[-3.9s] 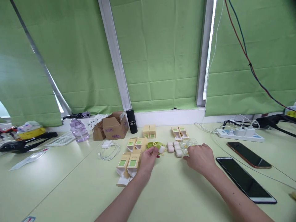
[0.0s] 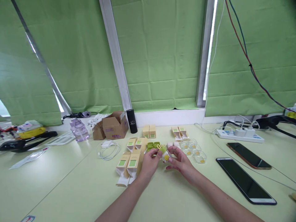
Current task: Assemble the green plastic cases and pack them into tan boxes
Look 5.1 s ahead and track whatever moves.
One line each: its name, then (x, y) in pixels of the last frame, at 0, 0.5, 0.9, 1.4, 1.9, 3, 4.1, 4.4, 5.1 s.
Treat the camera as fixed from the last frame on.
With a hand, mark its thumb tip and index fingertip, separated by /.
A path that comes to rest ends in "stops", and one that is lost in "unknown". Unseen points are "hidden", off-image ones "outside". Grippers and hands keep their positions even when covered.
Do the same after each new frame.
green lid with yellow loop and white insert: (163, 149) (164, 152) (165, 154) (165, 154) (166, 152) (170, 149) (167, 151) (164, 154) (166, 160)
clear plastic case base: (166, 157) (166, 159) (166, 160) (166, 160) (167, 158) (172, 153) (168, 155) (168, 154) (167, 164)
left hand: (163, 150)/(163, 155) (165, 152)/(164, 155) (166, 153)/(165, 151) (162, 150)/(163, 148) (167, 158)/(163, 147) (163, 154)/(162, 152) (167, 158)/(163, 146) (168, 160)/(165, 148) (169, 168)/(170, 156)
right hand: (169, 158)/(168, 151) (168, 160)/(167, 151) (166, 164)/(166, 150) (167, 162)/(167, 149) (169, 157)/(170, 148) (176, 150)/(171, 146) (170, 157)/(172, 143) (168, 161)/(170, 145) (176, 151)/(174, 146)

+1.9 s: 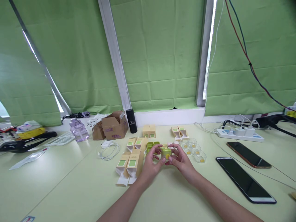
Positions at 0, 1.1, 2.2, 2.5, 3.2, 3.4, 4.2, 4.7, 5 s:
green lid with yellow loop and white insert: (166, 152) (170, 149) (166, 151) (164, 154) (165, 160) (167, 161) (168, 163) stops
clear plastic case base: (166, 157) (172, 152) (168, 154) (167, 154) (167, 163) (167, 167) (168, 169) stops
tan box with green label: (175, 132) (175, 132) (175, 132) (175, 132) (175, 132) (175, 132) (174, 131) (165, 123) (161, 136)
left hand: (167, 158)/(163, 147) (162, 154)/(162, 152) (167, 158)/(163, 146) (168, 160)/(165, 148) (169, 168)/(169, 156) (170, 170)/(170, 159) (172, 169)/(171, 157) (160, 150)/(161, 147) (157, 146)/(161, 142)
right hand: (168, 157)/(169, 148) (175, 150)/(171, 146) (169, 157)/(171, 143) (167, 160)/(169, 145) (176, 151)/(174, 145) (178, 146)/(175, 142) (177, 137)/(173, 137) (174, 138)/(166, 132) (175, 158)/(165, 146)

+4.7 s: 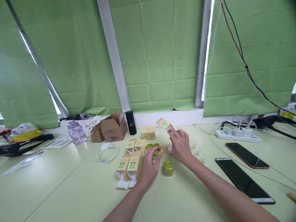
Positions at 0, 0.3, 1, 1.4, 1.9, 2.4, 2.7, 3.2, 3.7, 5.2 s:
tan box with green label: (166, 125) (161, 138) (165, 147) (170, 151) (172, 160) (171, 160) (170, 159) (163, 147) (162, 147) (167, 152)
left hand: (160, 152)/(161, 149) (157, 148)/(161, 144) (162, 153)/(161, 145) (165, 160)/(162, 145) (165, 161)/(162, 147) (164, 163)/(164, 154) (166, 164)/(164, 152) (162, 158)/(159, 146) (157, 150)/(154, 143) (165, 158)/(163, 148)
right hand: (174, 140)/(166, 133) (176, 160)/(165, 148) (176, 157)/(176, 145) (177, 160)/(176, 147) (180, 161)/(176, 153) (179, 160)/(173, 157) (180, 159)/(178, 148) (179, 157)/(179, 148) (177, 161)/(173, 151) (175, 159)/(170, 149)

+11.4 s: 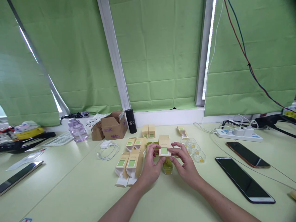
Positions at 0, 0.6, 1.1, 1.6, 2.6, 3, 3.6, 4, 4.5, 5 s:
green lid with yellow loop and white insert: (168, 163) (168, 163) (167, 164) (168, 163) (181, 144) (181, 144) (183, 144) (179, 145) (173, 149) (176, 148)
clear plastic case base: (168, 171) (168, 171) (167, 171) (167, 170) (176, 144) (176, 143) (178, 143) (174, 144) (168, 149) (172, 148)
tan box with green label: (165, 147) (164, 142) (157, 145) (154, 147) (169, 164) stops
left hand: (164, 155)/(161, 148) (163, 155)/(159, 143) (159, 150)/(155, 145) (156, 149)/(152, 143) (167, 167)/(163, 151) (164, 158)/(163, 158) (163, 154)/(163, 148) (162, 158)/(163, 147) (160, 160)/(163, 146) (160, 160)/(163, 147)
right hand: (171, 156)/(167, 151) (169, 163)/(164, 151) (171, 168)/(162, 154) (172, 170)/(167, 164) (179, 148)/(181, 141) (179, 147)/(181, 141) (181, 147)/(183, 139) (179, 149)/(180, 140) (174, 154)/(173, 144) (175, 152)/(175, 145)

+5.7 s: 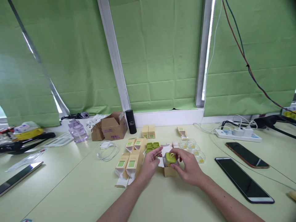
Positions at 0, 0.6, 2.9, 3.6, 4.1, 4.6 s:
left hand: (160, 162)/(163, 147) (160, 162)/(163, 147) (161, 160)/(164, 148) (168, 158)/(164, 149) stops
right hand: (172, 164)/(170, 156) (171, 165)/(169, 159) (177, 150)/(174, 148) (176, 156)/(174, 148) (176, 156)/(174, 148) (173, 158)/(173, 149)

